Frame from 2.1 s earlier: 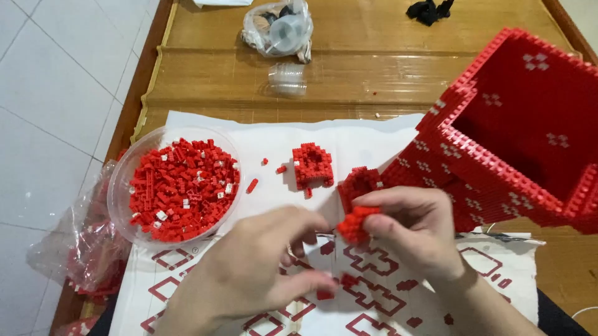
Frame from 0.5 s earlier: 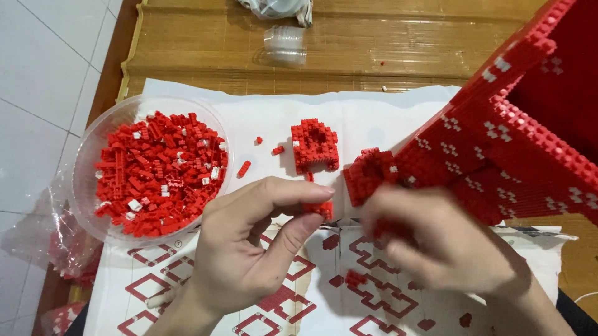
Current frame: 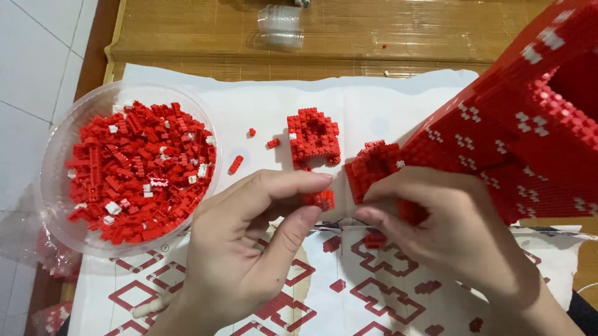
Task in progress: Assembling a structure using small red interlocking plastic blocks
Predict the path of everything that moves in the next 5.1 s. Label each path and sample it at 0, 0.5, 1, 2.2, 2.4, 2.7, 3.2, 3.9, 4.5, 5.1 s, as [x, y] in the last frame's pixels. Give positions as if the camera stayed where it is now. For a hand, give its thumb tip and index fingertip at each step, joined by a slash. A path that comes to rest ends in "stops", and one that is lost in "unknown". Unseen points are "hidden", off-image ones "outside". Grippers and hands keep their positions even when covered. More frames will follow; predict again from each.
larger flat red block plate: [409, 211] [383, 182] [384, 168] [381, 160] [381, 159] [380, 157] [384, 156] [387, 158] [386, 156] [386, 153]
small flat red block plate: [319, 199] [331, 214] [345, 231] [362, 254] [363, 258] [355, 248] [351, 244] [352, 238] [351, 246] [364, 259]
left hand: [313, 209]/[323, 182] [326, 224]/[341, 192] [338, 244]/[351, 209] [360, 279]/[358, 226] [360, 287]/[360, 232] [350, 254]/[362, 232] [347, 247]/[357, 230] [347, 249]/[354, 218] [345, 257]/[355, 223] [353, 266]/[363, 234]
right hand: [362, 218]/[360, 207] [382, 200]/[369, 144] [391, 183]/[377, 134] [390, 177]/[389, 128] [389, 176]/[389, 130] [389, 171]/[389, 124] [389, 180]/[396, 128] [396, 170]/[401, 133] [395, 173]/[402, 130] [398, 169]/[402, 127]

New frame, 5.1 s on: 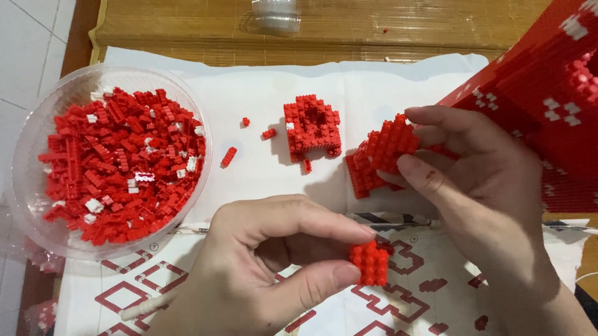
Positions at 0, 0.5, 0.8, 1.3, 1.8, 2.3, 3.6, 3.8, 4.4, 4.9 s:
larger flat red block plate: [392, 144] [393, 138] [392, 138] [391, 139] [388, 142] [390, 139] [346, 198] [353, 192] stops
small flat red block plate: [369, 263] [349, 247] [344, 245] [363, 237] [365, 244] [354, 230] [358, 235] [351, 218] [350, 230] [347, 246]
left hand: [357, 270]/[368, 235] [349, 267]/[354, 225] [347, 254]/[350, 227] [350, 250]/[361, 203] [355, 255]/[363, 216] [353, 250]/[348, 203] [348, 241]/[356, 214] [343, 230]/[348, 202] [359, 231]/[343, 218] [338, 247]/[342, 237]
right hand: [404, 161]/[409, 116] [404, 151]/[408, 111] [403, 149]/[408, 110] [401, 152]/[405, 105] [398, 153]/[400, 110] [399, 154]/[405, 109] [361, 205]/[351, 190] [361, 193]/[356, 176] [369, 235]/[370, 222] [360, 248]/[367, 236]

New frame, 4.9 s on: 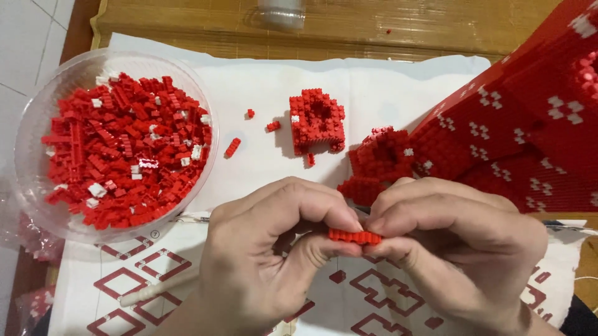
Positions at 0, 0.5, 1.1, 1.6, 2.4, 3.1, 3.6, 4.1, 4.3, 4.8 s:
small flat red block plate: [355, 237] [355, 212] [337, 226] [369, 242] [357, 232] [360, 235] [356, 236] [348, 233] [344, 223] [350, 217]
single small red brick: hidden hidden [428, 188] [387, 219] [375, 223] [370, 231] [370, 230] [362, 233] hidden hidden
left hand: [350, 236]/[352, 228] [353, 219]/[349, 204] [350, 234]/[355, 211] [371, 251]/[367, 222] [357, 241]/[364, 207] [357, 245]/[366, 218] [354, 254]/[366, 217] [348, 241]/[361, 223] [342, 228]/[355, 217] [353, 228]/[358, 205]
right hand: [367, 241]/[373, 229] [372, 212]/[373, 198] [426, 203]/[439, 183] [395, 242]/[409, 222] [388, 242]/[394, 220] [382, 252]/[392, 234] [380, 251]/[392, 234] [380, 247]/[379, 235] [378, 233]/[375, 223] [372, 223]/[373, 180]

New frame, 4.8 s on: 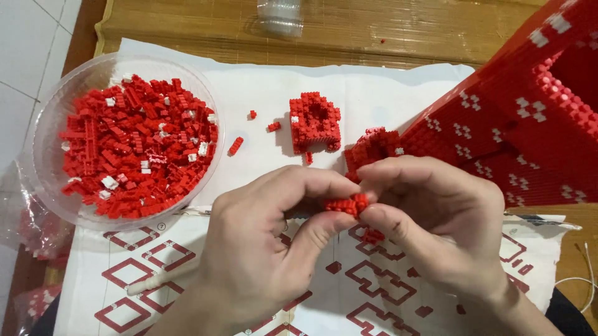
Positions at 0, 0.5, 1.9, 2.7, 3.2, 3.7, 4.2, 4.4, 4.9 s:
small flat red block plate: [347, 204] [349, 204] [333, 191] [340, 175] [332, 190] [354, 188] [358, 199] [354, 201] [337, 196]
left hand: [349, 212]/[354, 192] [349, 214]/[354, 195] [338, 196]/[318, 183] [338, 175]/[349, 161] [326, 188]/[333, 181] [337, 192]/[351, 178] [357, 219]/[357, 193] [353, 214]/[355, 197] [336, 211]/[336, 188]
right hand: [366, 212]/[367, 173] [369, 212]/[364, 192] [380, 201]/[355, 180] [346, 189]/[371, 140] [342, 202]/[368, 169] [364, 195]/[370, 151] [370, 197]/[375, 160] [411, 151]/[394, 140] [376, 253]/[361, 220]

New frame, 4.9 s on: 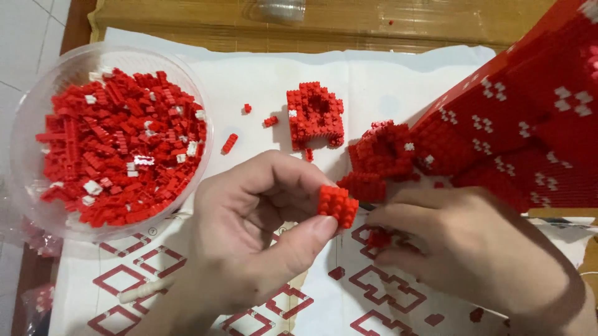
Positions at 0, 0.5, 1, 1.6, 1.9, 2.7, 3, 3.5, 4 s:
larger flat red block plate: [363, 186] [363, 186] [363, 186] [384, 169] [416, 138] [411, 137] [401, 149] [381, 164] [388, 170]
small flat red block plate: [337, 205] [322, 205] [313, 194] [305, 194] [303, 189] [305, 182] stops
tiny red block cluster: [378, 240] [394, 241] [406, 241] [378, 238] stops
left hand: [335, 224]/[335, 196] [322, 221]/[320, 196] [310, 211]/[310, 193] [302, 211]/[302, 186] [309, 204]/[303, 183] [308, 190]/[303, 175] [307, 189]/[302, 174] [304, 196]/[305, 173] [308, 194]/[303, 172]
right hand: [382, 258]/[366, 222] [390, 191]/[357, 173] [424, 247]/[408, 234] [388, 179]/[397, 166] [423, 154]/[419, 119] [424, 155]/[425, 101] [429, 156]/[411, 120] [414, 167]/[385, 128] [401, 179]/[420, 167]

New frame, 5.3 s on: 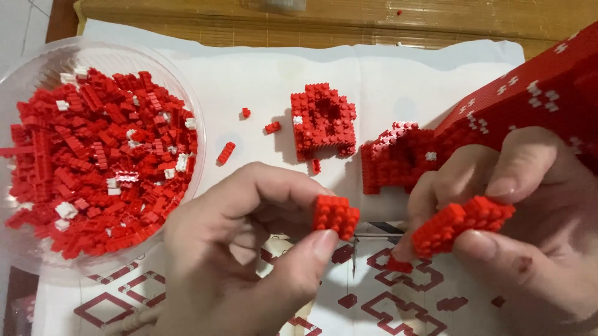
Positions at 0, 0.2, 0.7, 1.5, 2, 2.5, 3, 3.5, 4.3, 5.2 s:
larger flat red block plate: [460, 224] [457, 241] [446, 239] [439, 227] [420, 247] [507, 299] outside outside [556, 289] outside
small flat red block plate: [335, 217] [343, 221] [347, 221] [341, 212] [339, 209] [340, 209] [344, 210] [348, 217] [346, 222] [343, 220]
left hand: [333, 235]/[338, 207] [340, 244]/[342, 215] [344, 243]/[344, 215] [341, 237]/[335, 202] [338, 235]/[334, 197] [337, 229]/[333, 201] [341, 231]/[337, 198] [344, 240]/[340, 205] [339, 244]/[345, 213] [341, 240]/[338, 212]
right hand: [460, 248]/[497, 199] [456, 252]/[498, 215] [451, 251]/[484, 218] [443, 242]/[464, 195] [458, 275]/[446, 214] [505, 282]/[487, 242] outside/[567, 290] outside [567, 233]/[583, 226] outside

